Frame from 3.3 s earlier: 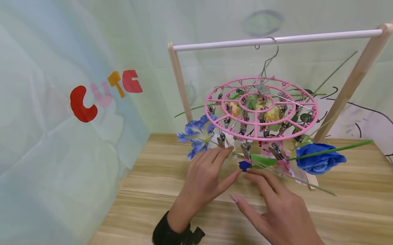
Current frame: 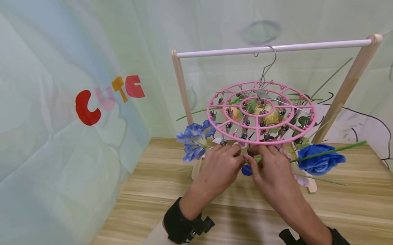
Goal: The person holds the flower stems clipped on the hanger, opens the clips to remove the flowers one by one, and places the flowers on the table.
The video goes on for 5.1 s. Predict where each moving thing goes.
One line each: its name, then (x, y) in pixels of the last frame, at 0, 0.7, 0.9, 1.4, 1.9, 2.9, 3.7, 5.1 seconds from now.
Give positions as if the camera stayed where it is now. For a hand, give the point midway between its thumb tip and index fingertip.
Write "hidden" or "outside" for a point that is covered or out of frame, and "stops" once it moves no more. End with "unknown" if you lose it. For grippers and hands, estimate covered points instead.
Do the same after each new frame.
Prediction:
white artificial flower: (231, 144) (226, 148) (223, 150) (228, 156) (235, 162) (244, 174) (254, 184) (226, 182)
left hand: (235, 159) (233, 161) (233, 163) (239, 169) (246, 177) (250, 191) (251, 206) (216, 214)
right hand: (239, 153) (239, 153) (239, 151) (240, 153) (257, 166) (265, 204) (261, 219) (220, 217)

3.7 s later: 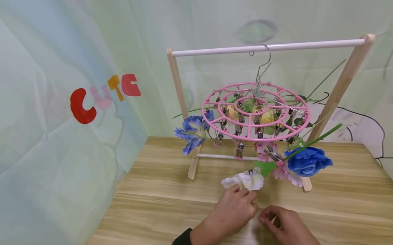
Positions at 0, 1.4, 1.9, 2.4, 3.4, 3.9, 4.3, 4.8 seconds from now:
white artificial flower: (244, 180) (216, 177) (214, 165) (213, 159) (185, 142) (173, 131) (169, 133) (160, 134)
left hand: (243, 205) (208, 210) (206, 213) (204, 211) (173, 186) (156, 171) (146, 165) (140, 164)
right hand: (253, 218) (211, 214) (205, 207) (201, 200) (227, 193) (241, 189) (242, 187) (243, 185)

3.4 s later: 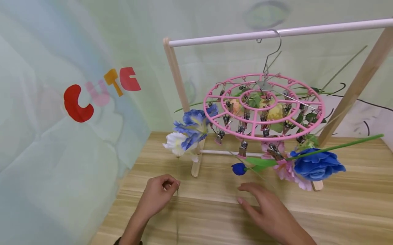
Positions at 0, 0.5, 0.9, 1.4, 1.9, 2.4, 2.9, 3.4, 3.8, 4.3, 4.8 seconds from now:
white artificial flower: (178, 144) (166, 132) (164, 132) (156, 131) (156, 135) (158, 136) (158, 136) (158, 136) (158, 136) (154, 133) (154, 133)
left hand: (174, 183) (157, 166) (149, 160) (143, 158) (138, 159) (138, 160) (140, 161) (140, 161) (139, 154) (161, 140) (174, 132)
right hand: (229, 192) (244, 188) (246, 186) (247, 185) (248, 184) (249, 183) (248, 184) (247, 185) (243, 187) (234, 188) (231, 189)

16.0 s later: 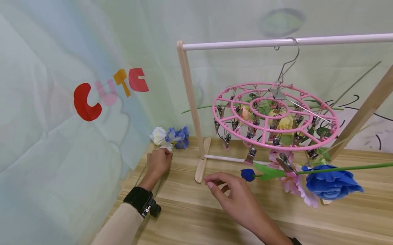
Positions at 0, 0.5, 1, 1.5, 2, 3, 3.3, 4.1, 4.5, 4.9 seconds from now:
left hand: (165, 154) (163, 157) (161, 158) (162, 157) (163, 157) (193, 148) (203, 148) (228, 154) (239, 152) (255, 162)
right hand: (198, 181) (198, 181) (199, 181) (210, 183) (220, 183) (249, 174) (256, 173) (277, 165) (282, 161) (284, 160)

